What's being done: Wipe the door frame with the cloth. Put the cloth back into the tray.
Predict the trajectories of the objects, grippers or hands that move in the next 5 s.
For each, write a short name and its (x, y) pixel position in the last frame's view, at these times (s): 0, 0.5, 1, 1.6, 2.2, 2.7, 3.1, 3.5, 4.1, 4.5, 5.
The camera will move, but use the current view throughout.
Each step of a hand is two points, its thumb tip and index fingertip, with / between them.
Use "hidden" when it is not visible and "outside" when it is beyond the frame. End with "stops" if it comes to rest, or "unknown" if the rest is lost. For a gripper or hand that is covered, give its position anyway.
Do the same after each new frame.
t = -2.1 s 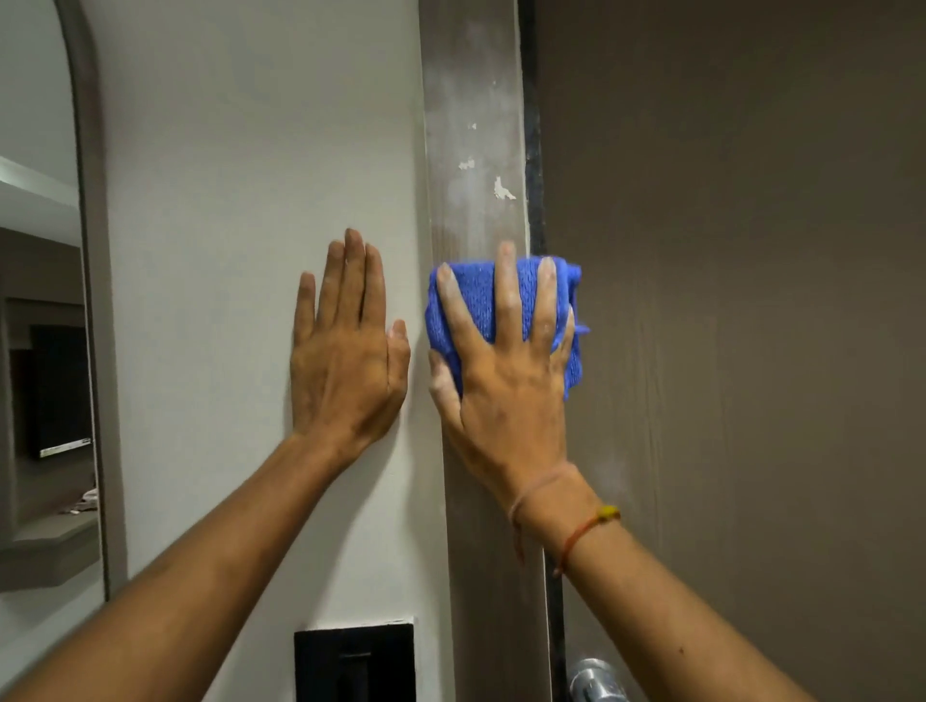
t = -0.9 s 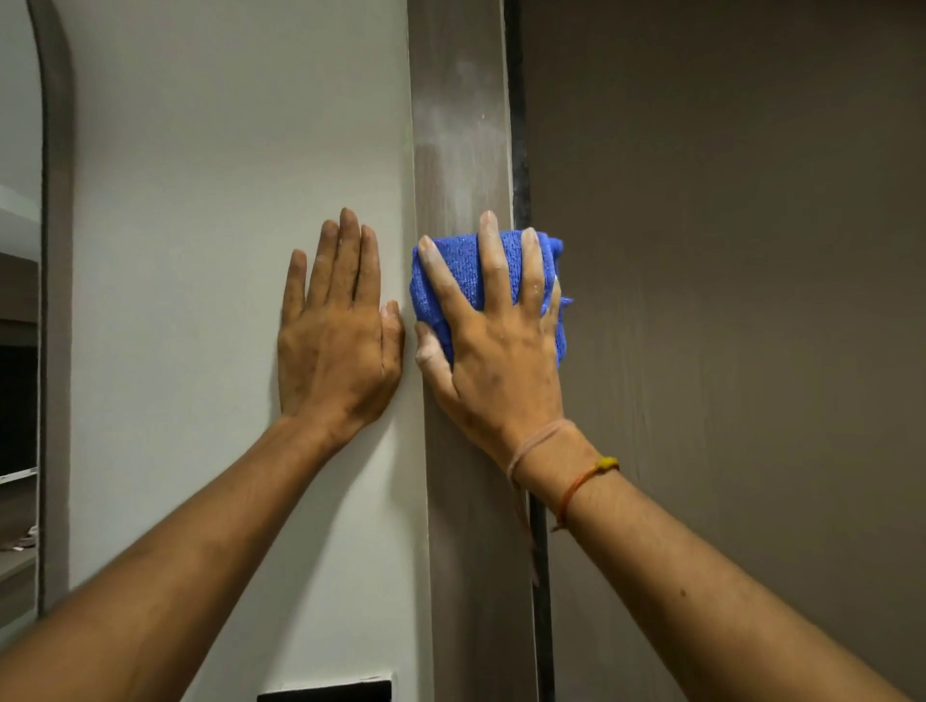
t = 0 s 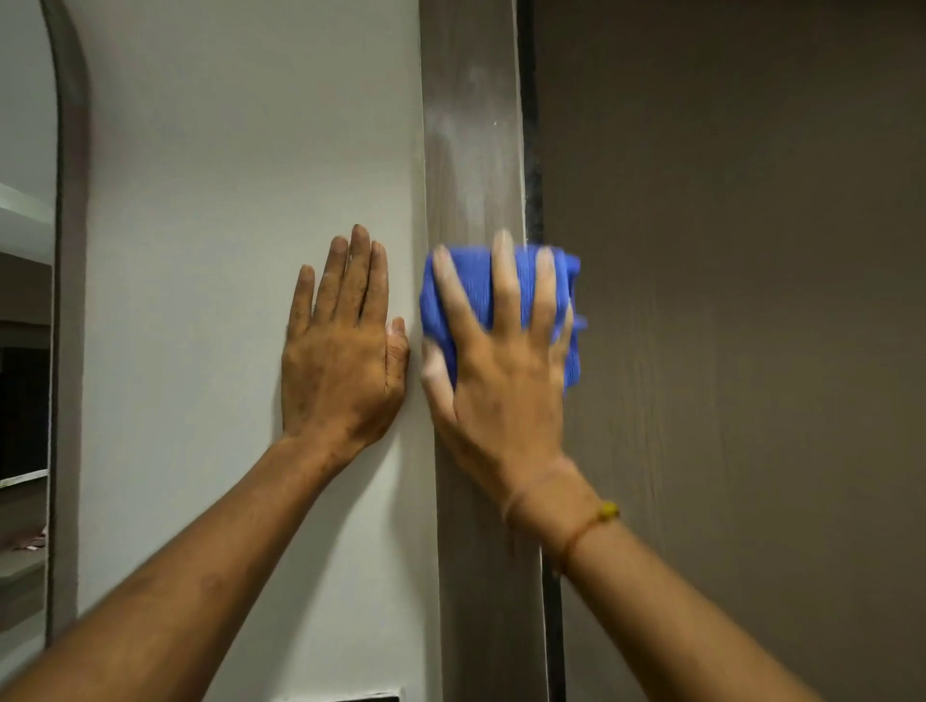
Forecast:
folded blue cloth: (502, 316) (514, 302) (514, 306) (517, 226) (504, 114) (502, 142) (503, 206) (499, 231) (512, 356) (615, 452) hidden
left hand: (396, 317)/(371, 240) (395, 323)/(370, 245) (396, 323)/(370, 245) (393, 325)/(369, 246) (397, 305)/(372, 225) (402, 214)/(375, 131) (402, 216)/(375, 135) (398, 216)/(373, 137) (384, 230)/(366, 165) (610, 437)/(553, 412) unknown
right hand: (428, 340)/(449, 252) (450, 314)/(475, 233) (456, 337)/(474, 258) (465, 248)/(477, 163) (445, 126)/(465, 43) (439, 149)/(456, 63) (437, 220)/(453, 131) (426, 236)/(447, 152) (453, 406)/(458, 308) (577, 473)/(633, 371) unknown

